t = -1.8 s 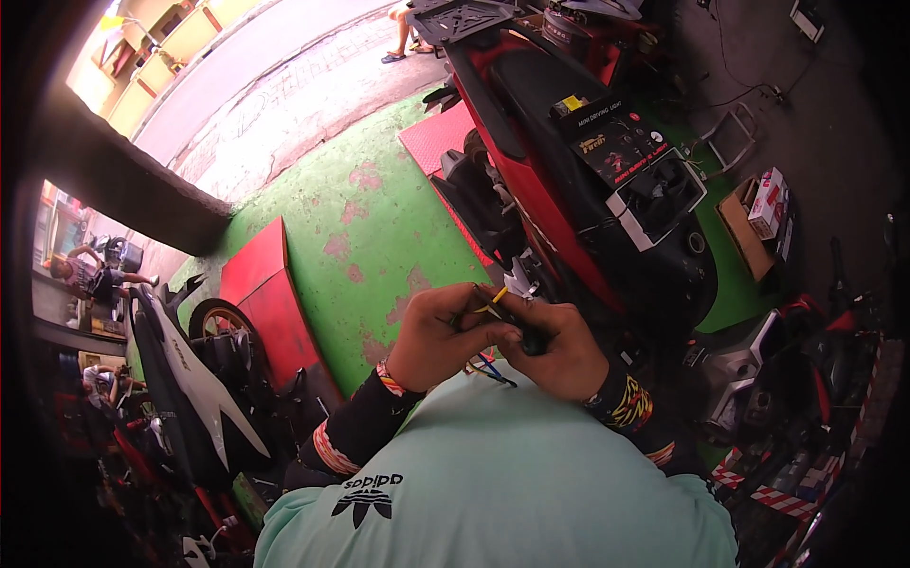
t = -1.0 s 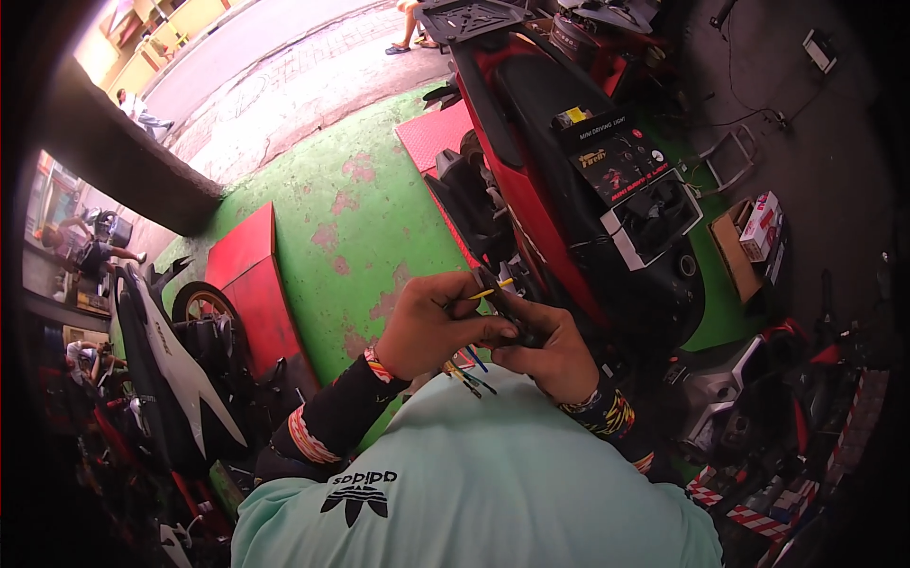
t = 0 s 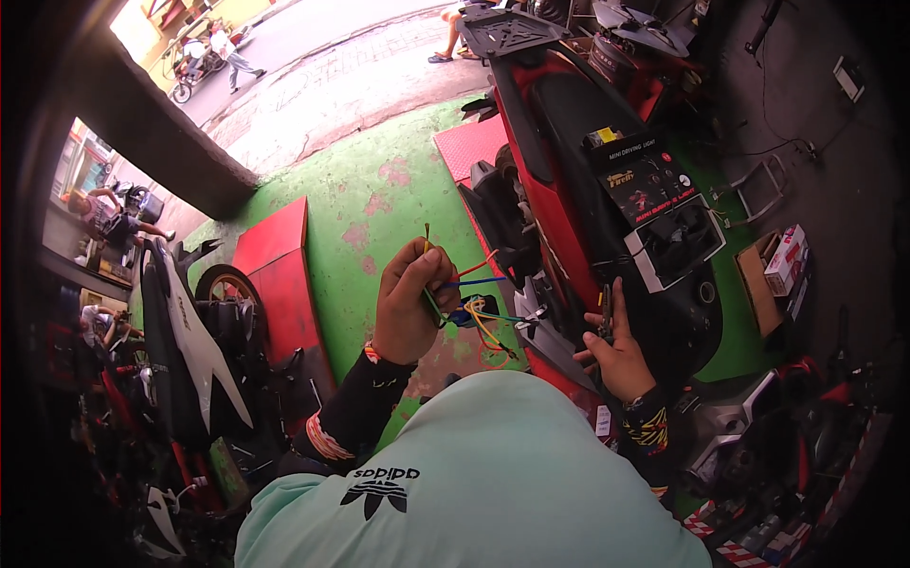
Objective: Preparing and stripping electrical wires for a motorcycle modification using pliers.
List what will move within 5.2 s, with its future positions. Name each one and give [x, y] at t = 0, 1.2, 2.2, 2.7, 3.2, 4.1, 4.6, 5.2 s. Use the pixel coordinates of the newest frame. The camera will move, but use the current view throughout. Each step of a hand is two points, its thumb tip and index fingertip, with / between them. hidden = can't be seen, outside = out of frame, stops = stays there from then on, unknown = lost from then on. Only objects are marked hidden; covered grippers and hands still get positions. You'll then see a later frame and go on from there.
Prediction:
multicolored wire harness: [466, 302] [475, 297] [593, 318] [617, 310] [636, 306] [628, 267] [610, 252] [599, 255]
black-handled pliers: [606, 315] [570, 310] [659, 315] [669, 314] [665, 311] [653, 280] [635, 268] [621, 273]
left hand: [430, 250]/[428, 272] [474, 298]/[457, 285] [600, 320]/[605, 309] [628, 300]/[625, 294] [636, 296]/[642, 287] [634, 257]/[637, 252] [614, 245]/[621, 240] [609, 242]/[614, 242]
right hand: [590, 336]/[621, 284] [530, 315]/[538, 288] [631, 314]/[640, 290] [663, 321]/[674, 285] [656, 328]/[670, 277] [640, 297]/[666, 246] [619, 282]/[651, 234] [604, 288]/[638, 240]

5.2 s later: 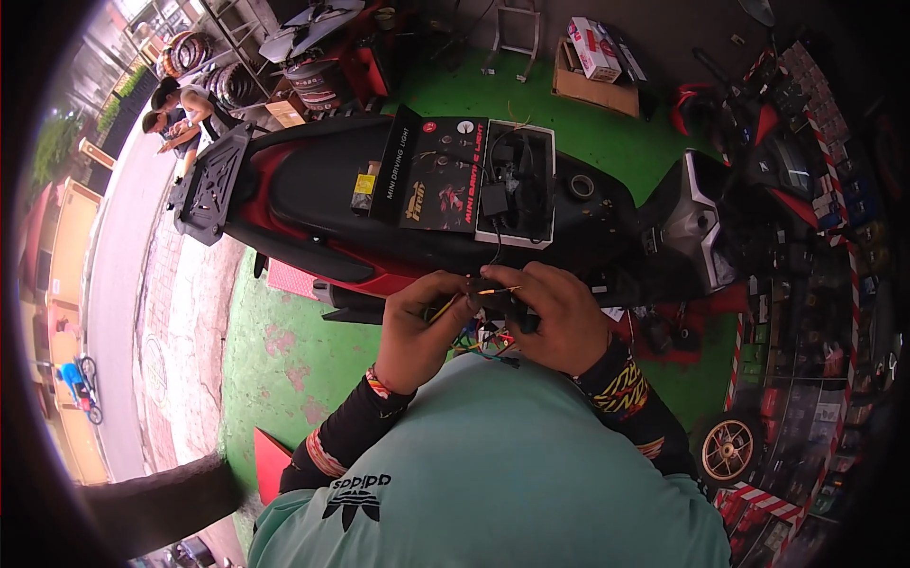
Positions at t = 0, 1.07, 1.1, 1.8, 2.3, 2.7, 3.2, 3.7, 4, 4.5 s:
multicolored wire harness: [475, 318] [521, 289] [522, 287] [505, 273] [500, 254] [507, 261] [504, 256] [501, 258] [504, 262] [510, 262]
black-handled pliers: [508, 305] [562, 278] [565, 278] [543, 281] [547, 277] [545, 287] [541, 285] [564, 253] [556, 267] [551, 270]
left hand: [470, 302]/[473, 293] [528, 284]/[532, 260] [531, 283]/[533, 256] [503, 216]/[491, 182] [528, 296]/[499, 237] [521, 271]/[516, 247] [503, 240]/[506, 231] [506, 256]/[506, 248] [522, 267]/[521, 254] [518, 268]/[521, 254]
right hand: [508, 327]/[489, 268] [548, 293]/[531, 241] [546, 293]/[532, 242] [526, 311]/[513, 264] [530, 292]/[518, 246] [535, 302]/[515, 261] [540, 309]/[516, 260] [568, 270]/[546, 223] [554, 282]/[524, 233] [549, 285]/[526, 239]

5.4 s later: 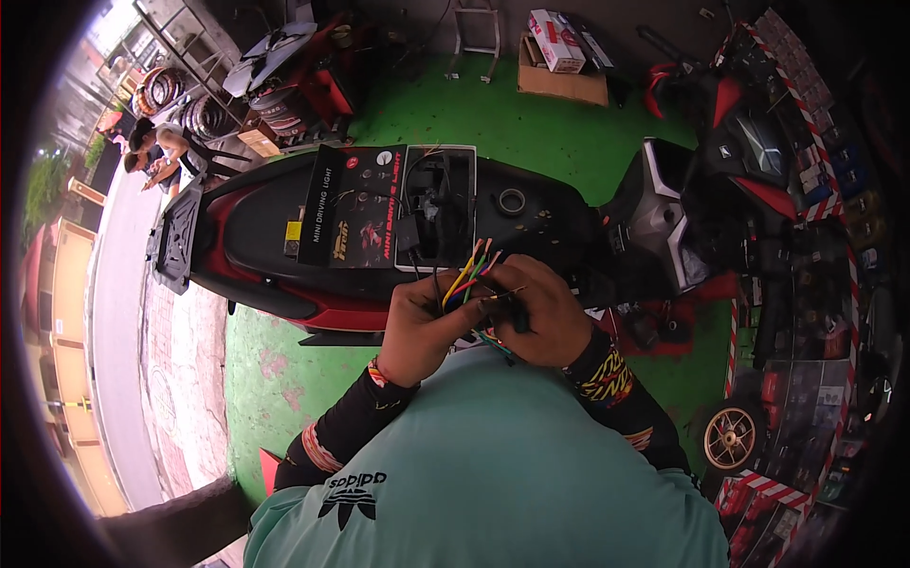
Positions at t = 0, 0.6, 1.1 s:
multicolored wire harness: [476, 294] [592, 323] [568, 400]
black-handled pliers: [510, 307] [607, 347] [593, 435]
left hand: [481, 305]/[486, 293] [598, 337]/[599, 331] [571, 408]/[573, 402]
right hand: [498, 323]/[487, 274] [582, 354]/[598, 310] [569, 433]/[595, 398]

